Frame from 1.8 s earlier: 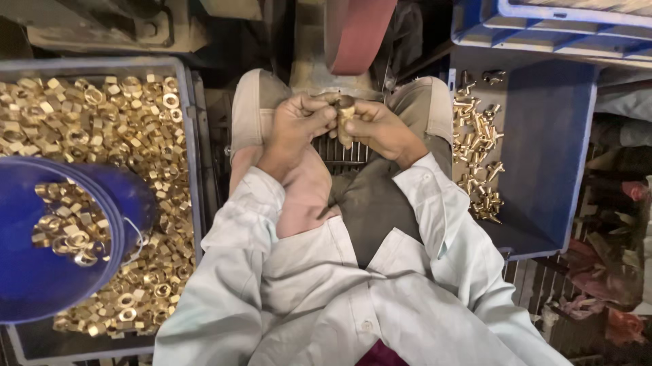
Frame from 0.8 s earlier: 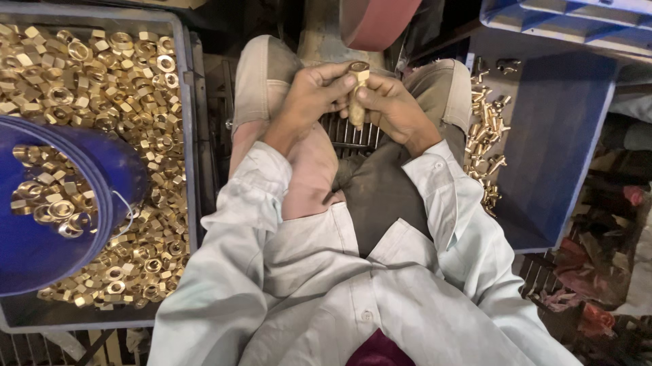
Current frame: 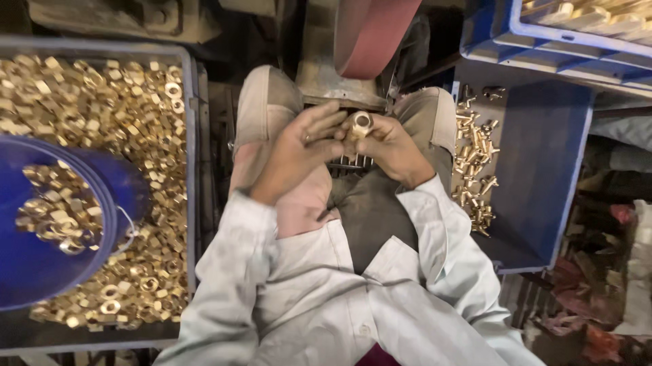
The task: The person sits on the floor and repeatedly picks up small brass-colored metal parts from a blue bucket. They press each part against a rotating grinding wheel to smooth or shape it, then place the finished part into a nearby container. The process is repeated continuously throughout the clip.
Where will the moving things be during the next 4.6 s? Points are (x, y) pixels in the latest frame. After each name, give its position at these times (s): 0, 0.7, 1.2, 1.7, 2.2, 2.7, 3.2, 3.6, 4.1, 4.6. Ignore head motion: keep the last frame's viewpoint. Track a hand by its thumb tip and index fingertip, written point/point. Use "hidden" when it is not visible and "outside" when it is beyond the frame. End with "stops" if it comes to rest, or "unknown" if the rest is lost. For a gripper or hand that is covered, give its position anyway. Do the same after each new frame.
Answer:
brass tube holder: (352, 140) (350, 153) (349, 160) (353, 161) (345, 157) (344, 159) stops
left hand: (343, 149)/(336, 100) (300, 255)/(267, 224) (24, 246)/outside (162, 88)/(115, 73) (160, 74)/(121, 67) (176, 96)/(168, 91) (185, 101)/(171, 86) (179, 110)/(170, 100) (180, 111)/(180, 103) (179, 128)/(181, 136)
right hand: (354, 144)/(344, 130) (294, 221)/(285, 187) (343, 165)/(341, 154) (347, 158)/(346, 149) (338, 155)/(336, 150) (339, 155)/(337, 148) (333, 158)/(331, 154) stops

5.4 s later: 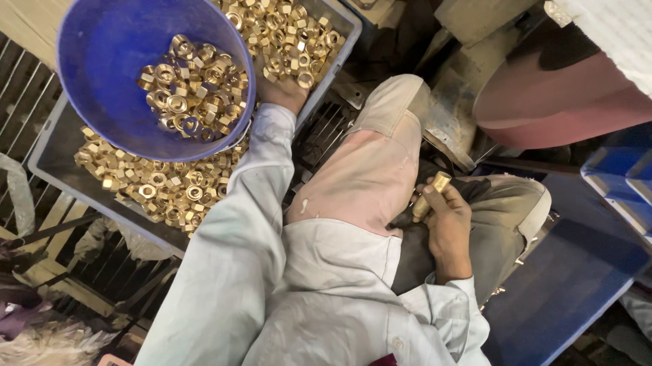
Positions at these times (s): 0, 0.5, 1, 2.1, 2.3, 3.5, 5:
brass tube holder: (431, 195) (432, 195) (457, 190) (451, 194) (475, 191) (461, 183) (461, 153)
handful of brass hex nuts: hidden (292, 68) (388, 129) (433, 177) (430, 172) (456, 144) hidden
brass hex nut: hidden hidden hidden hidden hidden (485, 160) (482, 132)
left hand: (261, 57)/(277, 51) (290, 55)/(289, 54) (384, 105)/(400, 105) (458, 163)/(455, 174) (453, 153)/(449, 165) (478, 163)/(487, 163) (482, 133)/(474, 135)
right hand: (430, 187)/(430, 181) (431, 187)/(430, 181) (451, 186)/(450, 178) (435, 188)/(447, 186) (457, 190)/(473, 179) (469, 175)/(465, 161) (470, 139)/(460, 133)

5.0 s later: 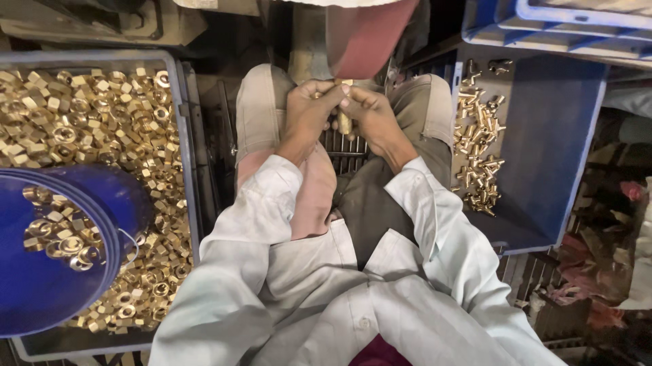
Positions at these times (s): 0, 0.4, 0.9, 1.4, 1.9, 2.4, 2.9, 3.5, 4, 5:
brass tube holder: (344, 115) (352, 138) (342, 138) (347, 120) (347, 117) (350, 133) (343, 133) (348, 119) (350, 115) (351, 252)
handful of brass hex nuts: hidden (311, 118) (310, 119) (318, 97) (317, 93) (309, 114) (310, 113) (316, 101) (321, 93) (289, 249)
brass hex nut: (346, 83) (354, 113) (342, 110) (345, 88) (347, 83) (350, 103) (344, 105) (348, 84) (351, 82) (348, 252)
left hand: (345, 87)/(343, 90) (335, 117)/(341, 110) (336, 120)/(344, 104) (342, 92)/(345, 87) (345, 86)/(340, 91) (332, 111)/(337, 106) (334, 111)/(346, 99) (337, 84)/(345, 92) (346, 83)/(342, 86) (349, 282)/(343, 231)
right hand: (341, 98)/(331, 97) (357, 135)/(343, 124) (344, 129)/(332, 125) (345, 103)/(338, 106) (345, 98)/(335, 99) (353, 122)/(340, 118) (347, 125)/(334, 126) (347, 102)/(339, 106) (348, 95)/(338, 99) (344, 263)/(328, 231)

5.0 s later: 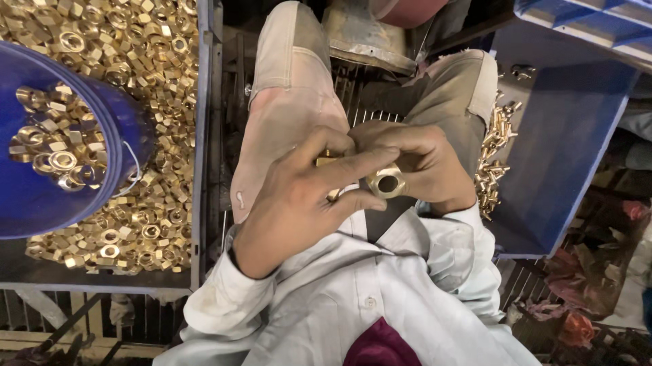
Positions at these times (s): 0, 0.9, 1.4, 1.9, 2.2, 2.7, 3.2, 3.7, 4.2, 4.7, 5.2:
brass tube holder: (386, 184) (339, 143) (368, 113) (365, 109) (369, 112) (367, 114) (373, 110) (374, 81) (373, 75) (374, 79) (370, 92)
handful of brass hex nuts: (327, 168) (52, 226) (299, 123) (338, 111) (339, 104) (342, 93) (345, 82) (355, 83) (352, 69) (349, 55) (342, 69)
brass hex nut: (386, 181) (56, 183) hidden hidden hidden hidden hidden hidden hidden hidden hidden
brass hex nut: hidden hidden (317, 98) (359, 92) (367, 99) (365, 101) (382, 79) (383, 46) (379, 44) (381, 44) (377, 63)
left hand: (382, 211)/(390, 153) (88, 186)/(25, 171) (300, 101)/(319, 79) (354, 80)/(375, 69) (365, 88)/(378, 79) (365, 88)/(372, 84) (376, 84)/(388, 70) (376, 51)/(385, 52) (375, 44)/(378, 48) (377, 49)/(372, 47) (373, 70)/(383, 55)
right hand: (379, 192)/(364, 163) (332, 146)/(324, 136) (365, 118)/(359, 103) (361, 117)/(362, 96) (360, 114)/(362, 95) (358, 120)/(359, 103) (372, 99)/(365, 88) (374, 65)/(367, 66) (375, 53)/(365, 58) (377, 58)/(365, 60) (370, 82)/(362, 76)

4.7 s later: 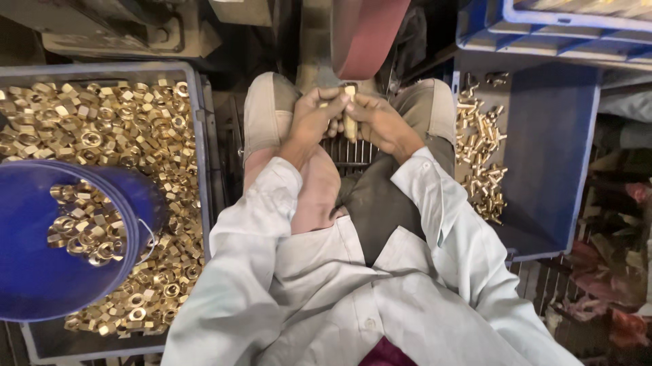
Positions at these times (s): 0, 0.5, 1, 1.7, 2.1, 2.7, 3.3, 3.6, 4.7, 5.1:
brass tube holder: (349, 121) (347, 133) (345, 120) (350, 115) (350, 128) (348, 121) (348, 111) (349, 117) (341, 138) (344, 123)
handful of brass hex nuts: (323, 105) (317, 120) hidden hidden (312, 113) (316, 106) (321, 94) (321, 98) (308, 120) (316, 105)
brass hex nut: (349, 90) (347, 109) (347, 88) (348, 88) (347, 103) (345, 93) (348, 83) (351, 86) (341, 111) (344, 92)
left hand: (346, 95)/(343, 94) (343, 116)/(351, 101) (340, 93)/(350, 91) (343, 85)/(346, 88) (335, 106)/(342, 97) (338, 98)/(344, 91) (341, 83)/(344, 88) (346, 89)/(347, 85) (342, 122)/(343, 103) (338, 98)/(345, 91)
right hand: (348, 103)/(337, 106) (344, 125)/(337, 121) (342, 105)/(337, 106) (345, 96)/(338, 98) (348, 120)/(340, 116) (344, 107)/(338, 111) (343, 91)/(336, 96) (346, 102)/(338, 100) (339, 130)/(331, 123) (343, 105)/(336, 108)

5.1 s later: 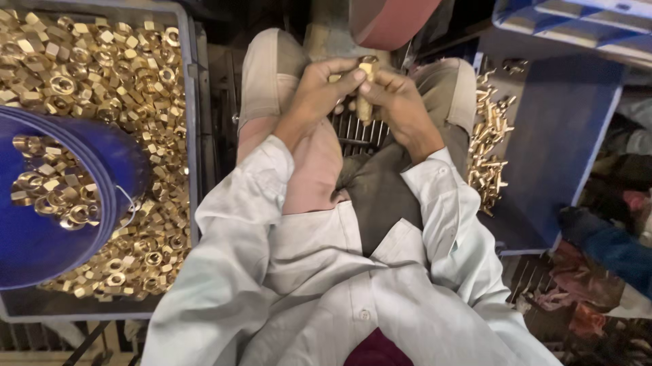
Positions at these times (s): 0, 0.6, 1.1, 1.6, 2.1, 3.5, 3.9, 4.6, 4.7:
brass tube holder: (364, 103) (364, 89) (365, 135) (305, 190) (347, 157) (368, 129) (361, 100) (356, 95) (355, 92)
handful of brass hex nuts: (334, 78) (337, 65) (287, 137) (223, 229) (115, 251) hidden hidden hidden hidden
brass hex nut: (368, 67) (367, 56) (376, 127) (251, 215) hidden hidden hidden hidden hidden
brass hex nut: hidden hidden hidden hidden hidden (370, 102) (365, 65) (360, 63) (356, 60)
left hand: (361, 73)/(368, 65) (362, 53)/(365, 61) (320, 138)/(317, 96) (286, 232)/(256, 197) (82, 213)/(84, 187) (353, 98)/(366, 94) (353, 63)/(363, 69) (352, 58)/(354, 65) (352, 56)/(350, 63)
right hand: (365, 82)/(357, 84) (362, 63)/(354, 67) (359, 157)/(350, 134) (307, 208)/(292, 184) (342, 160)/(336, 153) (365, 121)/(357, 107) (363, 80)/(354, 85) (356, 70)/(347, 76) (355, 67)/(345, 72)

